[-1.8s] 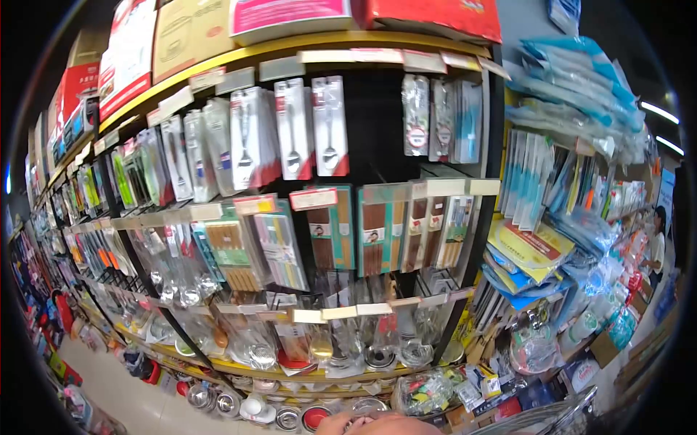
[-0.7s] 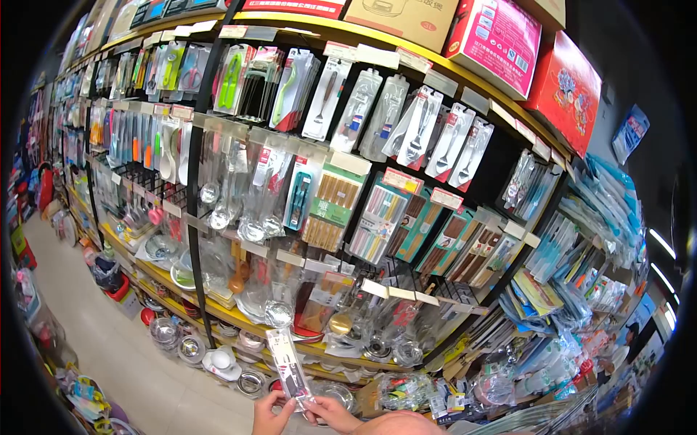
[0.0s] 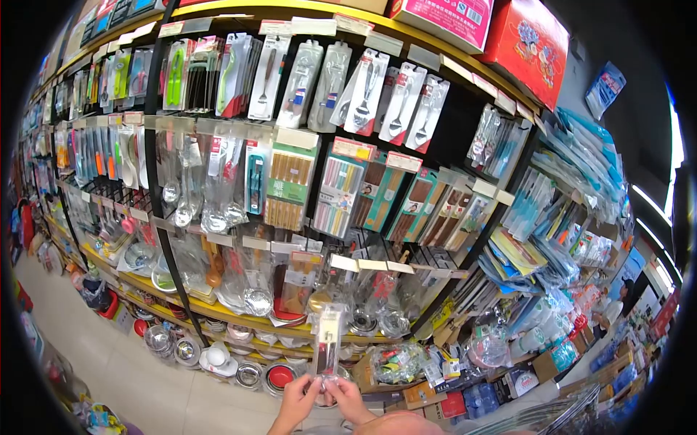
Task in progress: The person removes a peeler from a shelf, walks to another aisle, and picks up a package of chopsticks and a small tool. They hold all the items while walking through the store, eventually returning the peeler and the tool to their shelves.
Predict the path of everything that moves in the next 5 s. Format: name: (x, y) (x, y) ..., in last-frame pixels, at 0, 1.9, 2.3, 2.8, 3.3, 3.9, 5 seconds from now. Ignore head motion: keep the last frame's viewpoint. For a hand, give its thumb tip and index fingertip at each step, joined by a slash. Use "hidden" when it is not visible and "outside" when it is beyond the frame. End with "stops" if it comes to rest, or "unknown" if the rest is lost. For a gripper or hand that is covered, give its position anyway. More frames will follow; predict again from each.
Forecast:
clear packet with small metal utensil and cream label: (328, 346) (403, 195) (399, 185) (437, 152) (467, 138) (482, 119) (471, 115)
left hand: (318, 384)/(320, 386) (400, 252)/(383, 211) (409, 264)/(380, 214) (439, 233)/(414, 200) (457, 171)/(430, 182) (482, 139)/(455, 145) (459, 133)/(434, 135)
right hand: (328, 385)/(321, 388) (360, 235)/(365, 222) (393, 220)/(378, 199) (434, 186)/(411, 166) (462, 164)/(445, 165) (475, 136)/(466, 139) (465, 132)/(452, 135)

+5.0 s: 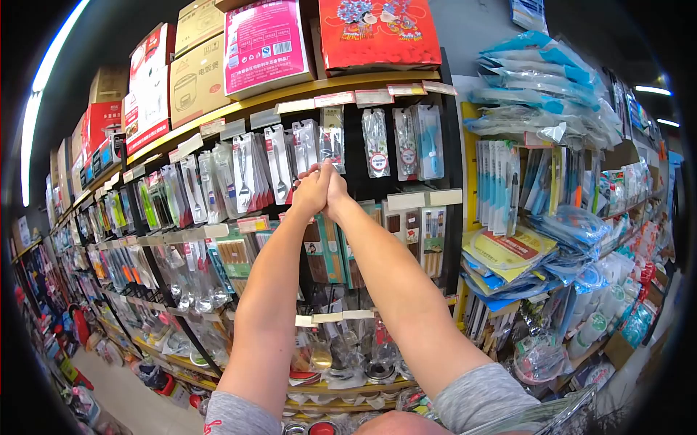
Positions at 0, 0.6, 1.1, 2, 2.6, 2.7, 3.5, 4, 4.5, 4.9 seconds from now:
clear packet with small metal utensil and cream label: (332, 138) (329, 136) (347, 141) (346, 159) (347, 161) (345, 162) (342, 162) (320, 166) (275, 175) (253, 208)
left hand: (325, 165)/(321, 176) (318, 159)/(321, 171) (337, 171)/(341, 179) (336, 181)/(341, 197) (336, 182)/(338, 198) (335, 182)/(338, 199) (346, 187)/(346, 197) (324, 191)/(327, 206) (279, 202)/(291, 214) (251, 241)/(271, 250)
right hand: (325, 161)/(309, 173) (324, 152)/(307, 164) (345, 164)/(325, 175) (340, 179)/(321, 189) (341, 181)/(321, 190) (341, 181)/(323, 190) (342, 181)/(324, 190) (323, 185)/(304, 196) (278, 195)/(263, 205) (252, 233)/(243, 239)

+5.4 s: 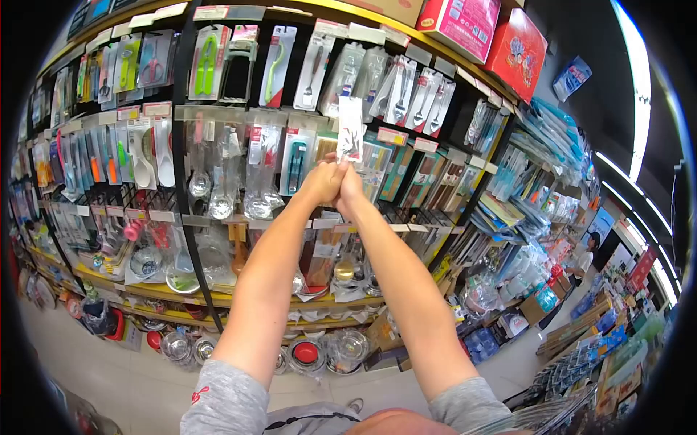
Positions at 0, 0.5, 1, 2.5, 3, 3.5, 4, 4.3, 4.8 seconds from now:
clear packet with small metal utensil and cream label: (350, 130) (279, 134) (256, 150) (252, 159) (225, 177) (366, 190) (440, 323) (428, 325) (426, 370)
left hand: (344, 160)/(338, 179) (274, 167)/(270, 183) (253, 181)/(253, 198) (255, 194)/(257, 212) (235, 220)/(233, 238) (371, 236)/(353, 248) (439, 363)/(426, 361) (430, 366)/(418, 364) (422, 379)/(412, 373)
right hand: (343, 156)/(327, 159) (273, 161)/(258, 164) (251, 176)/(239, 180) (254, 185)/(240, 191) (231, 212)/(215, 220) (370, 224)/(353, 229) (444, 350)/(429, 356) (441, 350)/(422, 359) (437, 374)/(415, 376)

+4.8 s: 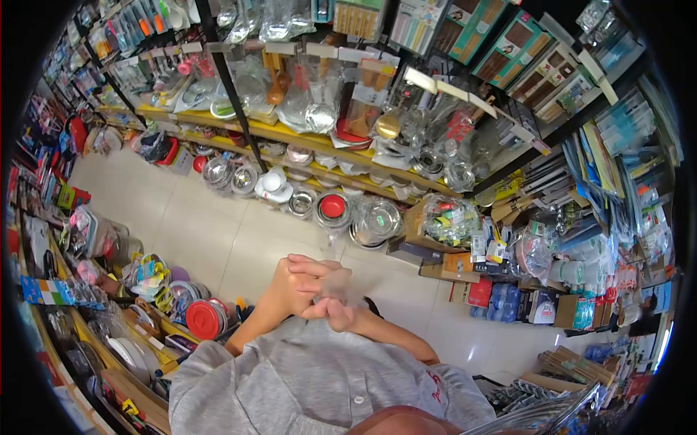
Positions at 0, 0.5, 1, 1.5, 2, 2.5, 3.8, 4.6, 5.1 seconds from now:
clear packet with small metal utensil and cream label: (334, 286) (323, 285) (267, 282) (216, 234) (231, 194) (260, 226) (370, 255) (358, 252) (446, 249)
left hand: (329, 295)/(328, 278) (314, 284)/(315, 274) (240, 252)/(249, 241) (203, 244)/(211, 231) (188, 237)/(193, 231) (231, 237)/(240, 229) (371, 293)/(382, 280) (357, 287)/(362, 275) (464, 275)/(461, 269)
right hand: (327, 302)/(297, 281) (309, 285)/(284, 267) (231, 238)/(221, 234) (170, 234)/(172, 228) (170, 219)/(167, 223) (219, 227)/(208, 221) (382, 285)/(372, 273) (355, 291)/(340, 296) (449, 299)/(443, 280)

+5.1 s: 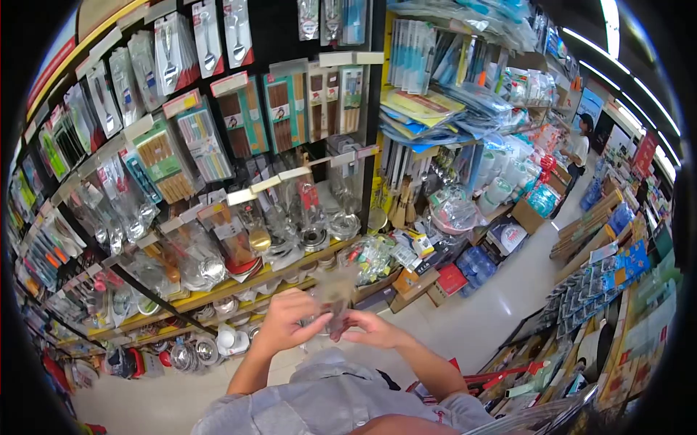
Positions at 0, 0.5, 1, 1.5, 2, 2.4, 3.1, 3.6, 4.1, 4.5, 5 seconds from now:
clear packet with small metal utensil and cream label: (337, 299) (323, 276) (278, 28) (272, 17) (274, 25) (274, 25) hidden hidden hidden hidden hidden
left hand: (325, 317)/(320, 314) (322, 276)/(316, 274) (289, 60)/(277, 49) (293, 48)/(285, 29) (294, 62)/(280, 44) (326, 249)/(320, 244) (266, 336)/(267, 335) (147, 400)/(148, 401) (102, 384)/(103, 383) (80, 369)/(81, 368) unknown
right hand: (345, 336)/(333, 326) (334, 279)/(333, 274) (299, 37)/(296, 46) (300, 24)/(297, 31) (294, 38)/(296, 41) (324, 252)/(322, 253) (249, 314)/(249, 322) (134, 387)/(138, 392) (95, 379)/(98, 382) (79, 365)/(80, 367) (73, 390)/(74, 391)

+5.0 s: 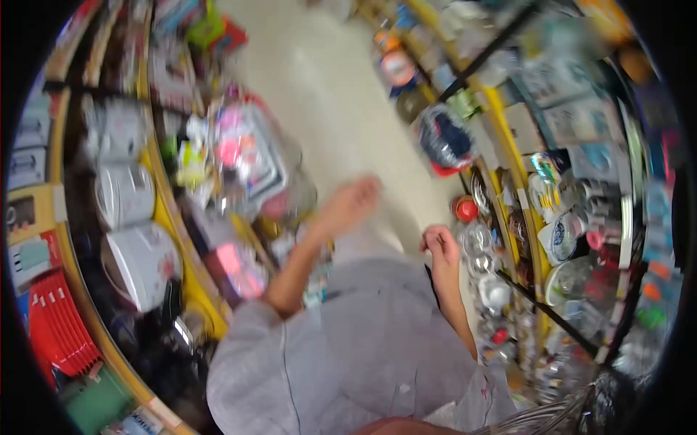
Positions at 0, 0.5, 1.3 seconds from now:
left hand: (372, 199)/(376, 187) (194, 177)/(190, 183) (197, 168)/(196, 176)
right hand: (430, 237)/(427, 238) (251, 149)/(258, 149) (199, 158)/(205, 140)

